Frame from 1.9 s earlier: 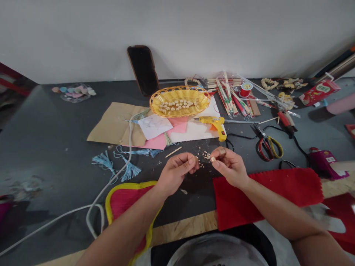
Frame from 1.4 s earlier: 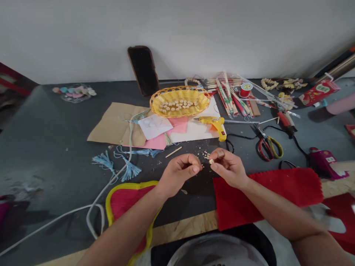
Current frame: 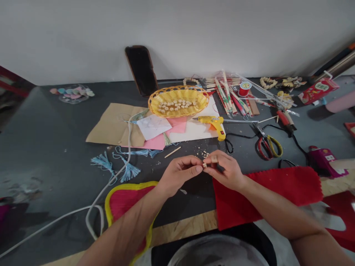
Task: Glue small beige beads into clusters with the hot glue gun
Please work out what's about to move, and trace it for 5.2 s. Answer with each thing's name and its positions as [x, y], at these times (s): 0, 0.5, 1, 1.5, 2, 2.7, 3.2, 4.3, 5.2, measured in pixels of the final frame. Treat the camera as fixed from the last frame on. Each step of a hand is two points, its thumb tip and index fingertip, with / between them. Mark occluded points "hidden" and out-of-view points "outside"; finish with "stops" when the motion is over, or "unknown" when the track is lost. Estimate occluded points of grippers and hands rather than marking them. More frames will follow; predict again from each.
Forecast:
yellow hot glue gun: [215, 123] [215, 123] [215, 123] [215, 123] [232, 118] [221, 146] [219, 147] stops
beige bead cluster: [205, 166] [203, 168] [193, 154] [189, 152] stops
left hand: [204, 168]/[204, 169] [204, 167]/[203, 172] [193, 155]/[193, 158] [189, 153]/[189, 156] [188, 153]/[189, 156] stops
right hand: [205, 170]/[203, 165] [203, 171]/[201, 167] [217, 154]/[216, 147] [216, 134]/[222, 131] [229, 137]/[230, 132] [231, 158]/[219, 162] [228, 159]/[220, 165] [228, 160]/[224, 168] [228, 161]/[221, 167]

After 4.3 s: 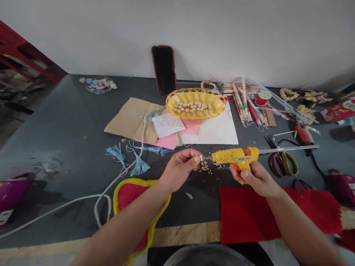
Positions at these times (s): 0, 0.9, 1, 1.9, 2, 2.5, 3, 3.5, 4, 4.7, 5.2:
yellow hot glue gun: [237, 157] [237, 159] [237, 159] [225, 129] stops
beige bead cluster: [201, 157] [201, 156] [201, 156] [203, 158] [202, 157] [203, 158] [208, 165] [211, 170] [212, 170] [212, 172] [214, 174]
left hand: [201, 158]/[201, 160] [200, 156]/[200, 159] [201, 156]/[200, 159] [202, 158]/[202, 160] [203, 158]/[202, 161] [203, 159]/[204, 162] [209, 165]/[208, 167] [211, 170]/[211, 171] [211, 170]/[211, 171] [212, 172]/[210, 175] [212, 172]/[212, 176]
right hand: [244, 172]/[237, 178] [243, 173]/[233, 177] [244, 173]/[233, 176] [223, 151]/[222, 151] [218, 157]/[217, 157] [217, 157]/[217, 158] [221, 166]/[219, 168] [216, 173]/[213, 173] [218, 172]/[215, 172] [217, 177]/[216, 172] [215, 176]/[214, 173]

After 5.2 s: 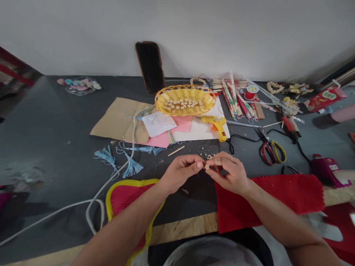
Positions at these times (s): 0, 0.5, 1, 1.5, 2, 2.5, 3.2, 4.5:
yellow hot glue gun: [216, 123] [216, 123] [216, 123] [217, 123] [226, 123] [233, 150] stops
beige bead cluster: [207, 167] [206, 167] [201, 161] [191, 150] [193, 153] [195, 154] [197, 155] [197, 157]
left hand: [205, 165]/[205, 170] [206, 166]/[204, 170] [201, 161]/[200, 164] [190, 152]/[190, 153] [192, 154]/[192, 155] [195, 155]/[195, 157] stops
right hand: [208, 170]/[207, 166] [208, 172]/[205, 166] [214, 165]/[210, 159] [219, 137]/[223, 130] [232, 135]/[232, 133] [240, 151]/[233, 145] [238, 159]/[233, 148] [237, 160]/[234, 147]

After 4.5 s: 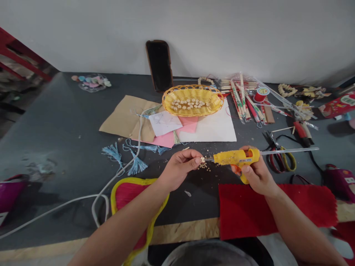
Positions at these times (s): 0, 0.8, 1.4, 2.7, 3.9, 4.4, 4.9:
yellow hot glue gun: [239, 158] [239, 158] [239, 159] [227, 126] stops
beige bead cluster: [202, 160] [203, 160] [202, 158] [199, 152] stops
left hand: [203, 159]/[201, 161] [202, 160]/[202, 162] [202, 158]/[201, 161] [198, 153]/[197, 155] stops
right hand: [244, 166]/[241, 152] [244, 166]/[242, 152] [244, 166]/[241, 153] [222, 163]/[218, 163] [217, 159]/[214, 161] [214, 163]/[211, 164] [211, 164]/[210, 166]

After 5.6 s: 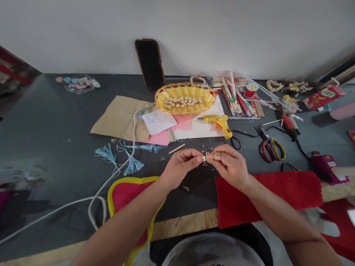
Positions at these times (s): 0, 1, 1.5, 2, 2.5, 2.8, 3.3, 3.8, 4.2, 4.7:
beige bead cluster: [204, 158] [205, 160] [205, 159] [205, 160] [210, 159] [209, 160] [208, 163] [208, 163] [208, 165] [208, 163]
left hand: [203, 158]/[202, 160] [205, 159]/[204, 162] [204, 159]/[204, 162] [205, 160]/[206, 163] [207, 160]/[209, 161] [208, 162]/[209, 164] [209, 163]/[207, 168] [208, 163]/[208, 167] [208, 165]/[207, 167] [208, 163]/[207, 164]
right hand: [210, 159]/[206, 159] [208, 159]/[207, 159] [210, 161]/[208, 162] [209, 164]/[207, 156] [211, 161]/[209, 158] [210, 163]/[209, 159] [209, 167]/[207, 161] stops

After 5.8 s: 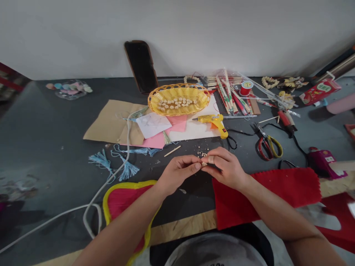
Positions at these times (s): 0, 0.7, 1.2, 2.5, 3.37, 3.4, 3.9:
right hand: [204, 167]/[203, 163] [205, 167]/[201, 164] [204, 166]/[201, 162] [209, 163]/[205, 164] [210, 165]/[210, 170] [210, 165]/[210, 170] [206, 170]/[204, 163]

